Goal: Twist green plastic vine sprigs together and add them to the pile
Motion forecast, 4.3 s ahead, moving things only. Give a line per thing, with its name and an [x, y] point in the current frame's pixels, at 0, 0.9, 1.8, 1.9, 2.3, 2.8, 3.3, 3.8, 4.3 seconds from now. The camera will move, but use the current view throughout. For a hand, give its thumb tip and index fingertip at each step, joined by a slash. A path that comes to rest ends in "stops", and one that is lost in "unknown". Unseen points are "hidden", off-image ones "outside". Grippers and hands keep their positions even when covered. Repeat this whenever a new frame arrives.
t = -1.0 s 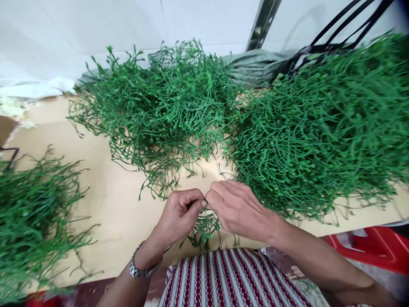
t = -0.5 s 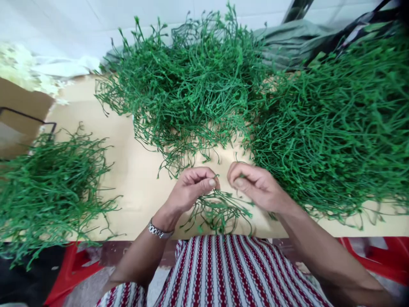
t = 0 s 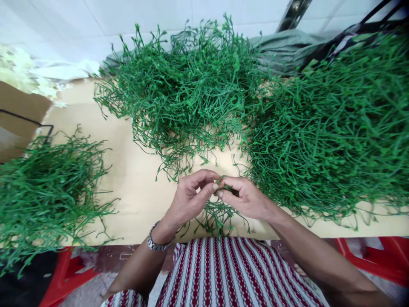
green plastic vine sprig bunch: [216, 211] [217, 218] [215, 213] [215, 213] [207, 209] [205, 209] [211, 206] [212, 207] [216, 214]
left hand: [218, 185]/[220, 182] [208, 206]/[218, 214] [219, 195]/[218, 192] [217, 193]/[216, 193] [202, 179]/[200, 185] [204, 168]/[204, 168] [205, 179]/[206, 168] [204, 185]/[208, 190] [214, 195]/[213, 199]
right hand: [216, 192]/[217, 197] [237, 206]/[233, 212] [214, 200]/[213, 202] [213, 201]/[214, 205] [246, 173]/[239, 180] [229, 198]/[219, 190] [217, 182]/[212, 180] [219, 184]/[212, 176] [219, 192]/[217, 193]

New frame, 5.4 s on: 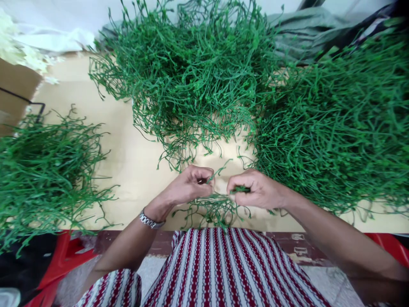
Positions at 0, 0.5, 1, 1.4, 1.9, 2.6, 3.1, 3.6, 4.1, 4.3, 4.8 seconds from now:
green plastic vine sprig bunch: [214, 205] [221, 204] [219, 203] [221, 203] [219, 206] [225, 213] [225, 195] [222, 206] [217, 194] [217, 193] [223, 197]
left hand: [216, 192]/[212, 196] [219, 187]/[224, 189] [220, 178]/[216, 180] [223, 184]/[224, 186] [223, 188]/[217, 201] [244, 193]/[229, 194] [244, 173]/[234, 176] [244, 192]/[231, 195] [228, 163]/[222, 168] [226, 162]/[220, 167] [224, 162]/[218, 163]
right hand: [233, 194]/[232, 198] [225, 179]/[220, 180] [219, 185]/[214, 177] [224, 182]/[222, 184] [231, 188]/[234, 196] [238, 188]/[242, 197] [238, 168]/[237, 179] [243, 188]/[242, 194] [255, 156]/[252, 168] [234, 165]/[240, 175] [224, 173]/[223, 168]

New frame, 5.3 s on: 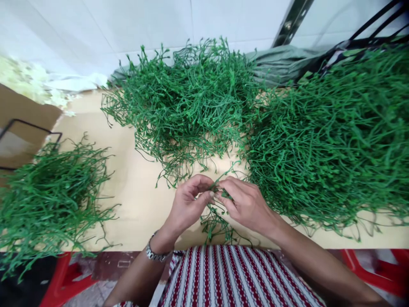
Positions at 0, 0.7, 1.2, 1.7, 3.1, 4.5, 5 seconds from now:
green plastic vine sprig bunch: [215, 215] [212, 222] [217, 226] [223, 228] [218, 215] [208, 181] [213, 184]
left hand: [216, 194]/[214, 189] [220, 197]/[224, 194] [219, 205]/[214, 213] [215, 212]/[211, 221] [220, 183]/[218, 188] [212, 168]/[203, 175] [215, 169]/[204, 173]
right hand: [221, 194]/[217, 193] [225, 197]/[226, 198] [232, 208]/[234, 216] [231, 220]/[246, 224] [221, 193]/[223, 198] outside/[375, 117] [387, 76]/[387, 69]

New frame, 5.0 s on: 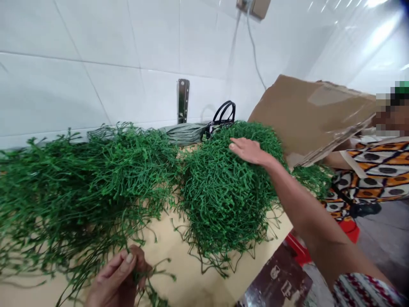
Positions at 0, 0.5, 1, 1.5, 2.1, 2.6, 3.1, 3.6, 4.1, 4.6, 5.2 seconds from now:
green plastic vine sprig bunch: [142, 277] outside outside outside outside outside outside [154, 297] [159, 297] [146, 303] [141, 306]
left hand: [141, 255]/[131, 266] [142, 253]/[139, 263] [144, 259]/[139, 271] [139, 260]/[138, 270] [145, 267]/[138, 265] [150, 272]/[152, 274] [131, 269]/[130, 275] [148, 259]/[143, 261] [151, 262]/[147, 260] [132, 246]/[128, 258] [129, 246]/[129, 254]
right hand: [230, 146]/[231, 140] [183, 237]/[175, 232] [156, 270]/[149, 269] [149, 271]/[149, 273] [150, 270]/[148, 270] [154, 270]/[153, 274] [158, 277]/[159, 284] [145, 263]/[152, 263] [142, 271]/[142, 270] [147, 271]/[149, 285] [161, 241]/[156, 247]

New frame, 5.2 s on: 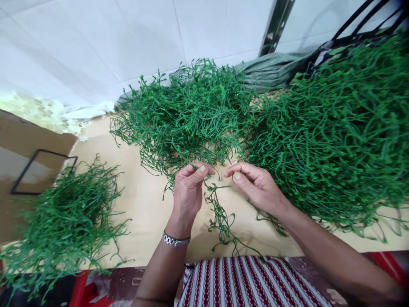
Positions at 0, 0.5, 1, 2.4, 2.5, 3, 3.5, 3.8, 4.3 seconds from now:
green plastic vine sprig bunch: [217, 209] [227, 196] [225, 175] [237, 217] [241, 220] [240, 226] [230, 219] [232, 215] [229, 230]
left hand: [207, 168]/[207, 173] [213, 169]/[213, 164] [218, 189]/[219, 188] [213, 199]/[221, 202] [214, 202]/[223, 203] [215, 206]/[214, 220] [218, 214]/[218, 225] [221, 204]/[218, 213] [215, 219]/[214, 235]
right hand: [232, 175]/[226, 178] [222, 189]/[226, 192] [222, 182]/[234, 189] [230, 199]/[225, 195] [224, 202]/[222, 202] [229, 205]/[229, 212] [228, 203]/[228, 209] [225, 204]/[224, 203] [236, 218]/[240, 228]

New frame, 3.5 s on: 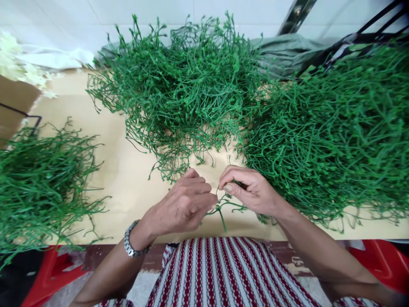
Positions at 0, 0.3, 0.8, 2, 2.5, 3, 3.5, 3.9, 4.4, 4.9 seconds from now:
green plastic vine sprig bunch: [221, 205] [223, 201] [219, 216] [213, 190] [213, 192] [213, 189] [211, 186] stops
left hand: [210, 200]/[208, 210] [213, 190]/[209, 198] [206, 204]/[202, 219] [210, 184]/[205, 187] [211, 188]/[204, 188] [214, 183]/[206, 185] [216, 192]/[203, 183] [214, 183]/[202, 180] [212, 186]/[205, 189] [211, 189]/[210, 188]
right hand: [222, 189]/[221, 195] [217, 190]/[216, 189] [227, 204]/[229, 215] [218, 189]/[212, 192] [213, 193]/[212, 189] [215, 190]/[216, 196] [214, 189]/[212, 181] [216, 186]/[213, 184] [214, 190]/[214, 189] [215, 191]/[216, 193]

